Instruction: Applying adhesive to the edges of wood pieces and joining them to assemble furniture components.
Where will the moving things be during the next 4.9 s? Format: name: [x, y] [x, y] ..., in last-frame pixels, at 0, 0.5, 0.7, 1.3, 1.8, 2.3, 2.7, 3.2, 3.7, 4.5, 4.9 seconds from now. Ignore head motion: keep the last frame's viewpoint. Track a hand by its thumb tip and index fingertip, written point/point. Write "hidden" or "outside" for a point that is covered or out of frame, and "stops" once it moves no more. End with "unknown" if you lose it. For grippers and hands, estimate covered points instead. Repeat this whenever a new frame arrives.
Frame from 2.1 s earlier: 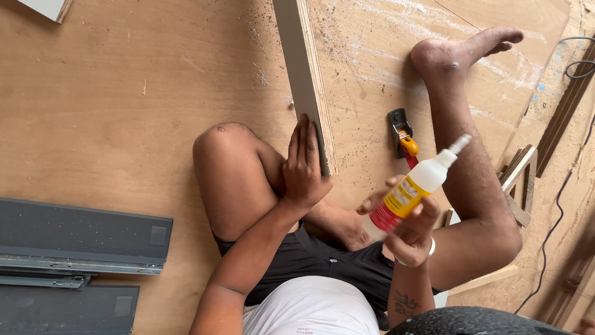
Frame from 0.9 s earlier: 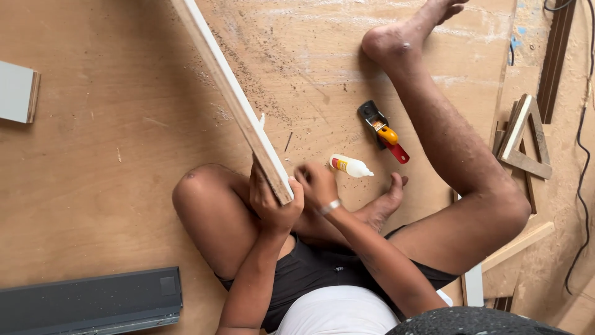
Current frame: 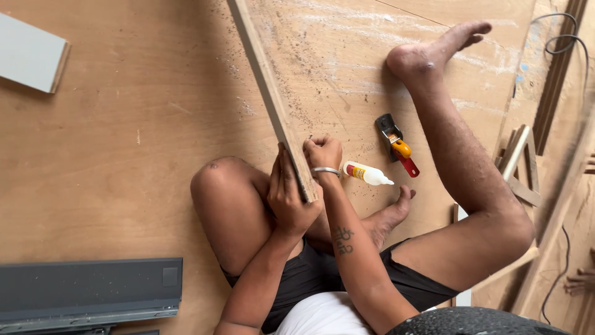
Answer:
glue bottle with yellow and red label: [366, 174] [366, 174] [366, 174] [366, 174] [366, 174] [366, 174] [366, 174] [366, 174] [366, 174] [386, 182] [458, 223]
long white laminated plywood board: [271, 97] [273, 95] [272, 99] [276, 103] [278, 111] [279, 115] [280, 115] [280, 95] [279, 86] [278, 88] [274, 88]
small thin wood sliver: [310, 139] [308, 148] [307, 152] [304, 171] [301, 167] [306, 180] [323, 209] [350, 204] hidden hidden [359, 195]
left hand: [311, 175]/[284, 146] [309, 177]/[286, 145] [309, 177]/[283, 144] [311, 167]/[289, 145] [311, 168]/[287, 145] [311, 170]/[287, 146] [320, 170]/[289, 144] [317, 173]/[297, 143] stops
right hand: [308, 138]/[311, 144] [295, 136]/[297, 139] [324, 134]/[325, 135] [323, 170]/[325, 163] [316, 168]/[317, 164] [317, 184]/[320, 183] [332, 211]/[336, 209] [349, 207]/[352, 201] [352, 186]/[378, 167] [374, 200]/[393, 178] [459, 246]/[462, 192]

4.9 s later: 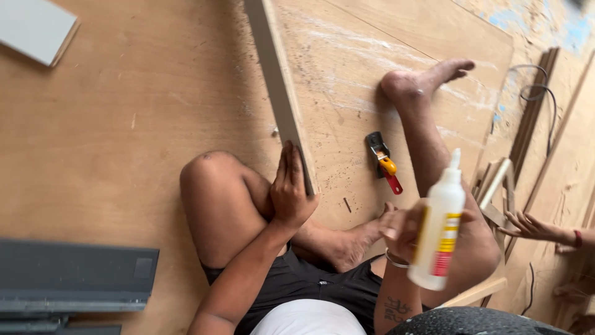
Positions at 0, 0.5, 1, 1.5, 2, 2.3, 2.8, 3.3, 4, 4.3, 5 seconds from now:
glue bottle with yellow and red label: [438, 228] [340, 156] [321, 136] [301, 128] [304, 121] [298, 122] [303, 121] stops
long white laminated plywood board: [280, 91] [281, 102] [283, 106] [281, 106] [283, 108] [284, 110] stops
left hand: [311, 175]/[293, 145] [311, 172]/[291, 147] [312, 174]/[291, 148] [309, 173]/[291, 148] [308, 176]/[291, 148] [309, 175]/[291, 148] [309, 176]/[291, 149] [308, 175]/[289, 148] [312, 176]/[305, 151] stops
right hand: [437, 252]/[443, 202] [389, 158]/[375, 143] [355, 139]/[369, 126] [337, 127]/[354, 117] [341, 120]/[356, 111] [337, 121]/[350, 111] [340, 120]/[354, 110] [342, 123]/[358, 114] stops

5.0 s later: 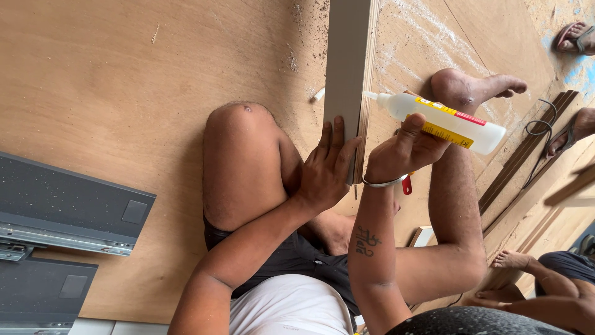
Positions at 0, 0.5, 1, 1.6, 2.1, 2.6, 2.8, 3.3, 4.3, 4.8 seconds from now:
glue bottle with yellow and red label: [441, 121] [442, 118] [443, 114] [443, 111] [446, 109] [444, 115] [444, 117] [442, 121] [441, 130] [439, 135]
right hand: [419, 115]/[438, 111] [419, 111]/[441, 106] [422, 109]/[445, 103] [424, 104]/[441, 98] [424, 102]/[450, 94] [423, 109]/[436, 103] [423, 111]/[441, 107] [419, 115]/[435, 112] [416, 125]/[440, 121] [416, 129]/[440, 126]

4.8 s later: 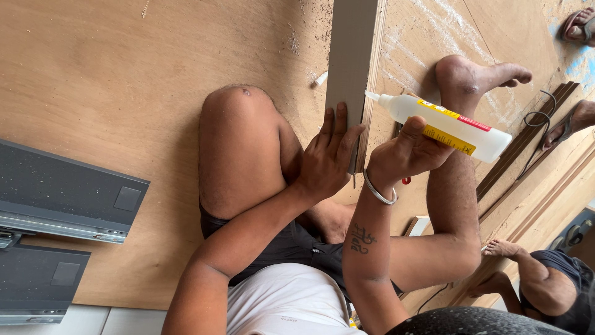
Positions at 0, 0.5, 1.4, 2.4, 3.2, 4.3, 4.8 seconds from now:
glue bottle with yellow and red label: [445, 126] [442, 131] [441, 135] [437, 145] [432, 154] [429, 168] [427, 173]
left hand: [350, 144]/[357, 121] [350, 144]/[357, 120] [351, 142]/[358, 120] [345, 143]/[359, 119] [347, 143]/[347, 112] [338, 146]/[340, 110] [340, 143]/[341, 110]
right hand: [422, 118]/[447, 116] [419, 123]/[446, 121] [415, 127]/[438, 127] [408, 133]/[436, 133] [404, 135]/[427, 135] [401, 150]/[423, 144] [400, 159]/[425, 150]

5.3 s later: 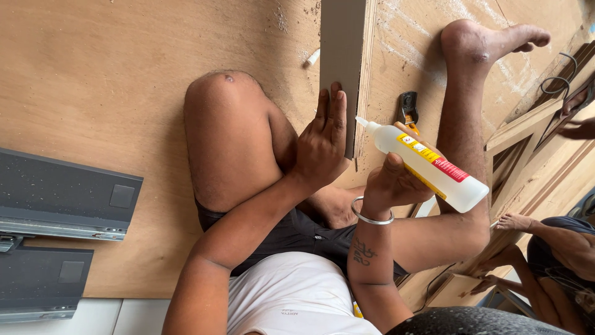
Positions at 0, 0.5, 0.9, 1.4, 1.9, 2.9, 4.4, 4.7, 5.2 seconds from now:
glue bottle with yellow and red label: [427, 166] [424, 173] [426, 182] [422, 193] [421, 199] [420, 204] [407, 148] [424, 152] [396, 142]
long white laminated plywood board: [346, 61] [343, 61] [342, 63] [340, 62] [337, 63] [336, 66] [311, 37] [309, 33] [313, 25]
left hand: [333, 130]/[336, 92] [344, 127]/[342, 92] [339, 133]/[345, 93] [341, 130]/[344, 91] [344, 129]/[344, 92] [344, 125]/[347, 91] [345, 125]/[356, 91] [353, 126]/[349, 90] [353, 131]/[352, 94]
right hand: [396, 151]/[420, 140] [393, 162]/[421, 151] [394, 169]/[423, 158] [389, 178]/[416, 164] [389, 181]/[419, 171] [389, 191]/[418, 177] [423, 148]/[401, 141] [442, 155]/[434, 141] [410, 141]/[404, 133]

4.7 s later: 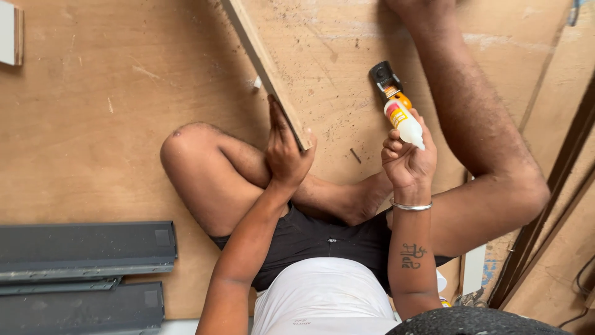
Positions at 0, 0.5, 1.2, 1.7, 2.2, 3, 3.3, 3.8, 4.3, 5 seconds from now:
glue bottle with yellow and red label: [403, 124] [372, 125] [393, 125] [396, 127] [396, 121] [399, 125] [397, 126] [558, 33] [519, 52] [539, 46]
long white laminated plywood board: [261, 65] [256, 61] outside outside outside outside outside stops
narrow white laminated wood strip: [473, 267] [473, 267] [473, 267] [473, 267] [473, 267] [473, 267] [473, 267] [476, 225] [524, 201] outside
left hand: [306, 129]/[273, 104] [302, 134]/[270, 107] [315, 121]/[318, 96] [310, 133]/[311, 100] [325, 118]/[332, 99] [320, 142]/[320, 108] [391, 134]/[393, 110] [539, 59]/[540, 32] [501, 70]/[506, 46] outside
right hand: [424, 120]/[411, 108] [387, 118]/[374, 113] [403, 115]/[382, 113] [408, 122]/[384, 113] [409, 116]/[386, 109] [414, 124]/[392, 112] [488, 180]/[504, 170] [461, 248]/[492, 229] [467, 251]/[485, 231] [354, 132]/[364, 80]

